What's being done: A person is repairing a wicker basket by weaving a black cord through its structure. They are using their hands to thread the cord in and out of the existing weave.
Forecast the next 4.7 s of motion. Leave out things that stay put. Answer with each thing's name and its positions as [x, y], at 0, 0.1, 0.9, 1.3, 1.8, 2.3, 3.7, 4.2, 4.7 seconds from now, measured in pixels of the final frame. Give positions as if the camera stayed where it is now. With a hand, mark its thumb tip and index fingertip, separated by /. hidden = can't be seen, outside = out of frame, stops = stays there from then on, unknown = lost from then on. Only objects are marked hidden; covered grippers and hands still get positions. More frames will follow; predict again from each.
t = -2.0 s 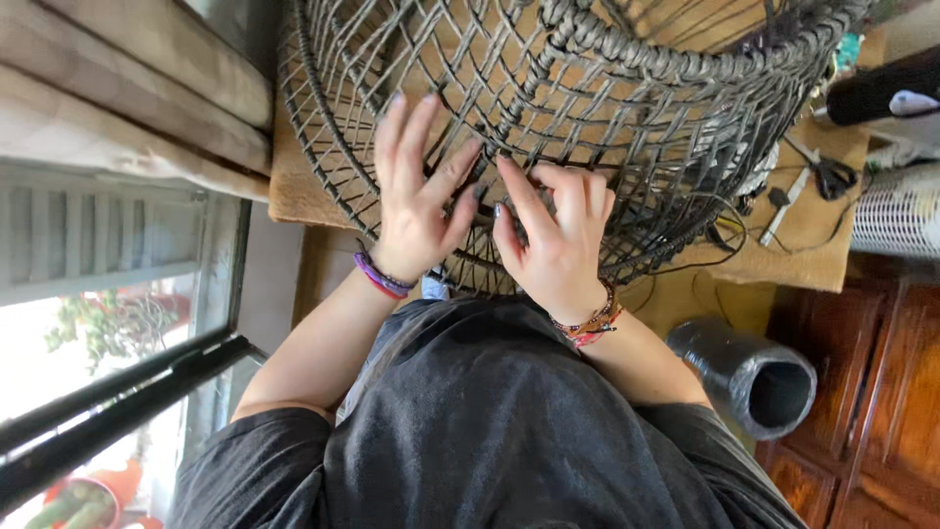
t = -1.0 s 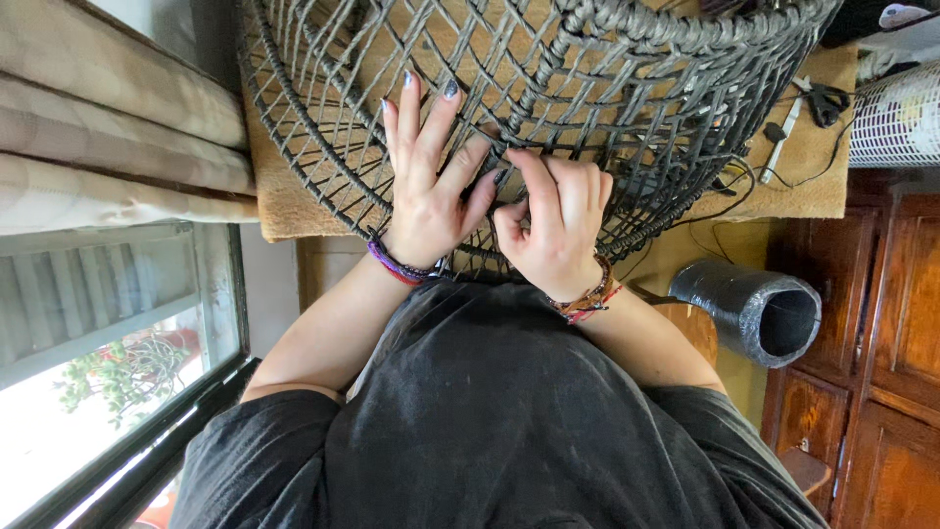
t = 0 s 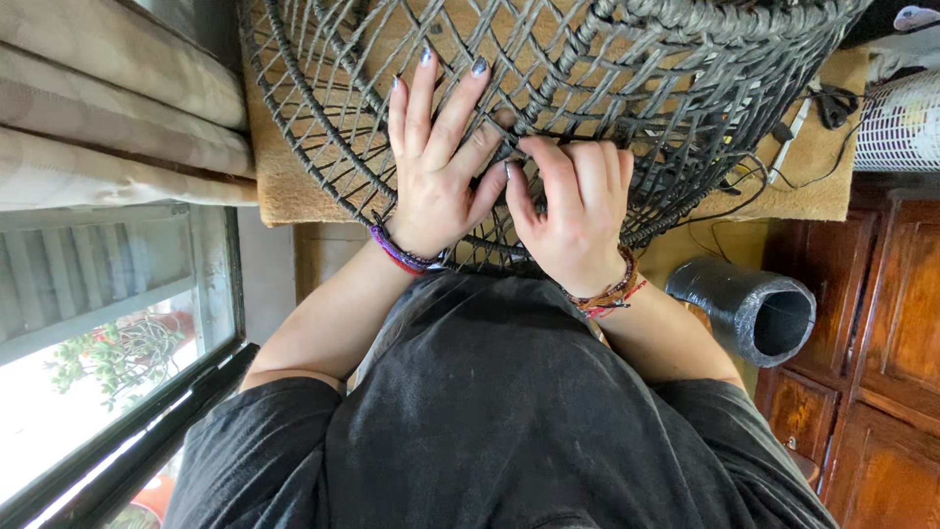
dark wicker basket: [536, 96] [536, 96] [539, 95] [560, 106] [581, 109] [582, 109] [570, 117] [562, 112] [578, 128]
black weaving cord: [513, 150] [513, 151] [678, 154] [710, 157] [695, 142] [705, 141] [606, 167] [631, 157] [711, 143]
left hand: [513, 163]/[510, 118] [512, 164]/[510, 117] [511, 159]/[504, 143] [512, 157]/[494, 138] [489, 138]/[497, 145] [498, 130]/[495, 136] [514, 129]/[530, 143] [544, 201]/[548, 192] [601, 199]/[578, 169]
right hand: [512, 161]/[526, 141] [512, 162]/[526, 143] [701, 150]/[705, 139] [732, 163]/[738, 153] [714, 140]/[734, 158] [719, 137]/[750, 159] [621, 148]/[622, 154] [665, 159]/[643, 156] [738, 128]/[754, 131]

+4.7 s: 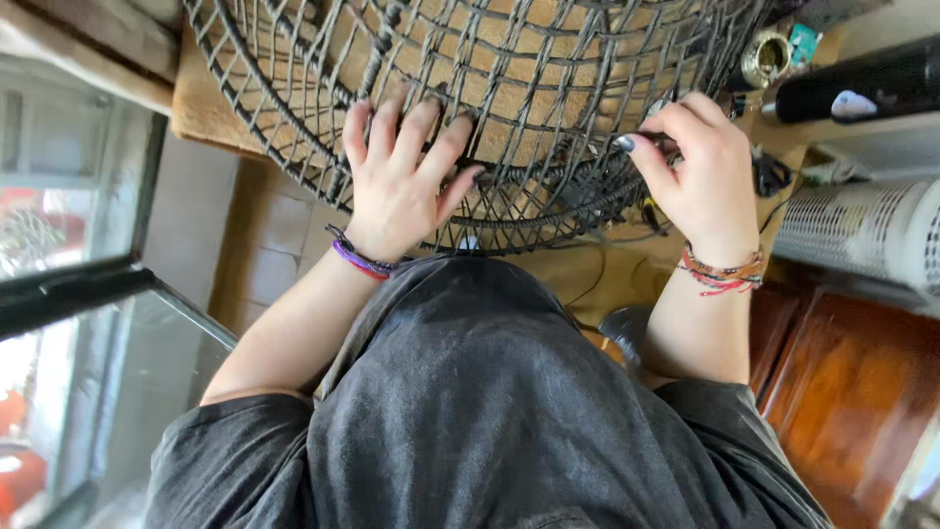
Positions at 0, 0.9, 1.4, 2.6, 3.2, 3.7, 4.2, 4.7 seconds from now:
dark wicker basket: [477, 88] [517, 78] [511, 84] [515, 79] [504, 78] [505, 65] [495, 65] [493, 82]
black weaving cord: [608, 144] [624, 111] [635, 114] [640, 101] [624, 105] [635, 78] [630, 108] [481, 143]
left hand: [480, 162]/[462, 124] [479, 177]/[465, 102] [486, 164]/[463, 95] [570, 165]/[536, 110] [573, 167]/[565, 110] [548, 173]/[540, 142] [548, 177]/[513, 171] [380, 151]/[351, 130]
right hand: [633, 134]/[647, 142] [639, 106]/[666, 135] [653, 107]/[671, 129] [648, 86]/[681, 120] [636, 94]/[665, 119] [642, 65]/[659, 99] [637, 94]/[661, 132] [493, 136]/[505, 184]

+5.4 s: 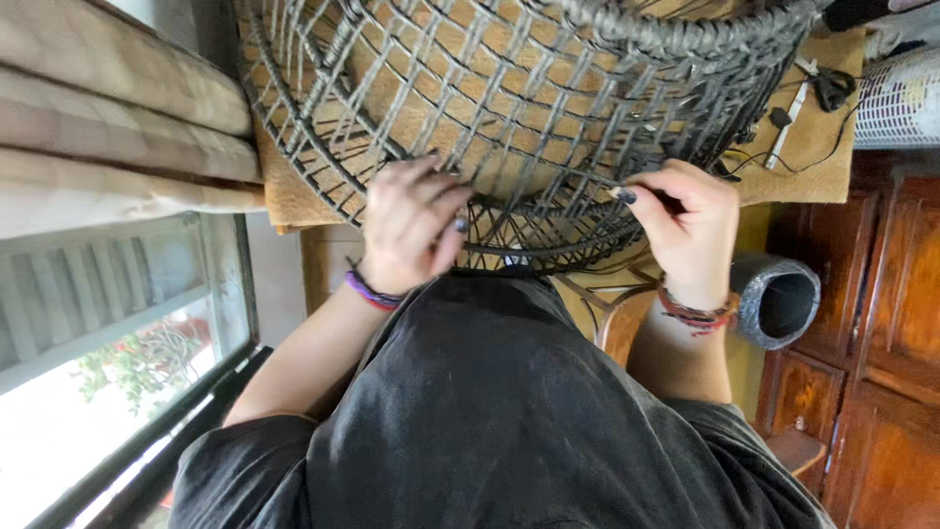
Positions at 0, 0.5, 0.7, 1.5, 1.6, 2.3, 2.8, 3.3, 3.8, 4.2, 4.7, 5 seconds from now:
dark wicker basket: [514, 103] [536, 105] [507, 115] stops
black weaving cord: [602, 185] [728, 189] [743, 263] [700, 251] [645, 297] [625, 274] [607, 292] [596, 315] [600, 308] [589, 317] [578, 322] [587, 307]
left hand: [465, 217]/[472, 189] [643, 305]/[659, 276] [751, 319]/[763, 277] [563, 321]/[525, 281] [682, 329]/[657, 287] [489, 294]/[484, 289] [543, 310]/[547, 261] [593, 332]/[600, 317] [563, 311]/[578, 318] [578, 322]/[598, 314] [572, 338]/[584, 323] [543, 350]/[576, 302]
right hand: [624, 179]/[627, 193] [773, 179]/[749, 187] [720, 279]/[730, 284] [736, 241]/[731, 237] [651, 283]/[642, 283] [763, 259]/[757, 258] [665, 287]/[661, 282] [610, 309]/[608, 305] [632, 305]/[628, 305] [604, 312]/[602, 313] [585, 322]/[591, 315] [623, 312]/[627, 304]

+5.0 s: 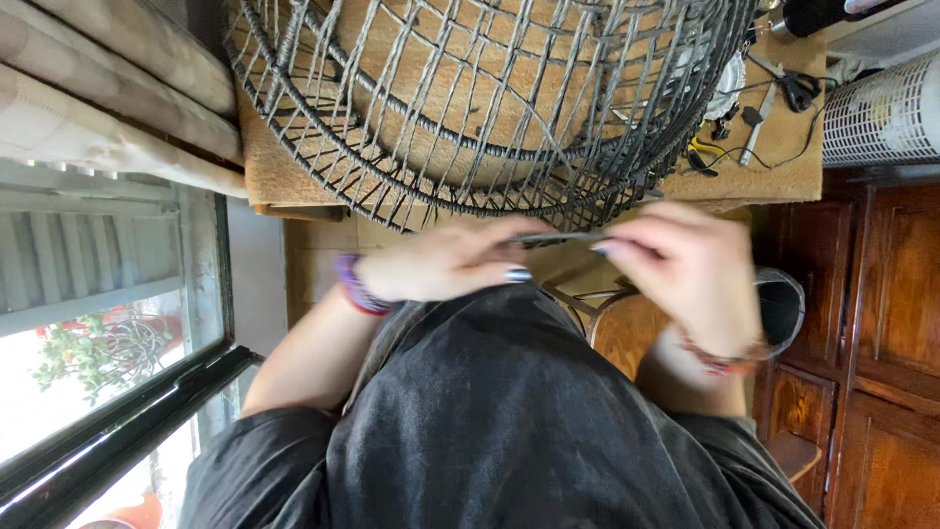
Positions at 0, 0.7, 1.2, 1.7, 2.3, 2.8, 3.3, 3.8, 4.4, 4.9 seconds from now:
black weaving cord: [564, 237] [563, 235] [553, 240] [552, 240] [553, 222] [563, 235] [571, 226] [572, 190] [546, 228] [539, 222]
left hand: [518, 274]/[552, 232] [465, 245]/[477, 241] [537, 250]/[556, 236] [544, 256]/[563, 241] [442, 226]/[450, 226] [525, 246]/[550, 228] [546, 226]/[567, 220] [482, 186]/[501, 187] [543, 235]/[561, 219] [499, 221]/[518, 227]
right hand: [601, 243]/[605, 236] [658, 229]/[656, 225] [572, 242]/[573, 243] [572, 232]/[570, 228] [655, 213]/[655, 213] [595, 232]/[592, 229] [595, 215]/[593, 213] [658, 194]/[656, 190] [558, 232]/[559, 230] [575, 219]/[571, 215]

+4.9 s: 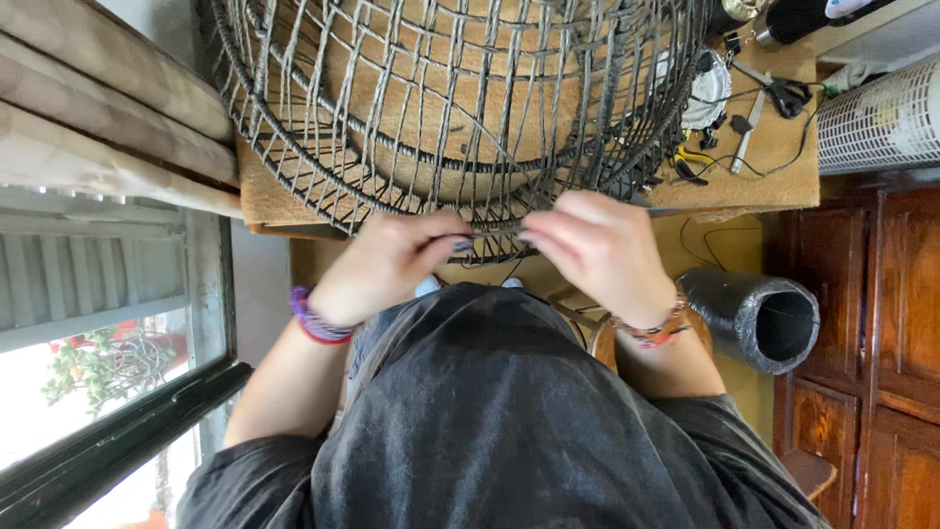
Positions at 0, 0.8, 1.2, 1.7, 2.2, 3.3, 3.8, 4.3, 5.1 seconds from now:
black weaving cord: [496, 232] [463, 161] [465, 159] [483, 150] [492, 163] [502, 160] [499, 145] [535, 142] [526, 139]
left hand: [457, 232]/[477, 237] [433, 174]/[424, 185] [440, 174]/[438, 175] [451, 173]/[455, 147] [500, 173]/[489, 184] [493, 154]/[477, 171] [494, 148]/[478, 167] [509, 161]/[497, 121] [520, 150]/[515, 163]
right hand: [532, 229]/[529, 225] [503, 161]/[485, 136] [504, 160]/[478, 138] [535, 156]/[522, 149] [533, 152]/[510, 124] [532, 143]/[523, 149] [522, 157]/[496, 137] [594, 165]/[581, 162] [577, 145]/[536, 125]

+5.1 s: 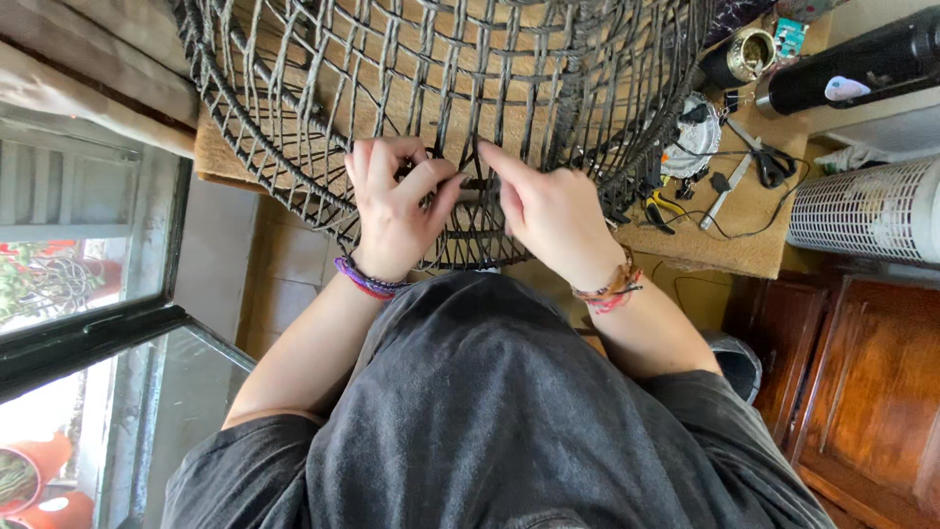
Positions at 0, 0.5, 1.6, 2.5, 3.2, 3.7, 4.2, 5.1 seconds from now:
black weaving cord: [467, 159] [517, 171] [482, 155] [544, 222] [522, 172] [527, 156] [566, 169] [659, 182]
left hand: [458, 169]/[450, 181] [470, 184]/[432, 160] [477, 180]/[471, 197] [543, 223]/[539, 182] [514, 180]/[503, 198] [524, 186]/[493, 173] [637, 205]/[629, 252] [524, 181]/[581, 155]
right hand: [520, 177]/[483, 146] [585, 200]/[570, 200] [517, 168]/[491, 160] [578, 225]/[563, 226] [545, 159]/[524, 156] [580, 153]/[562, 144] [636, 159]/[605, 168] [706, 175]/[688, 186]

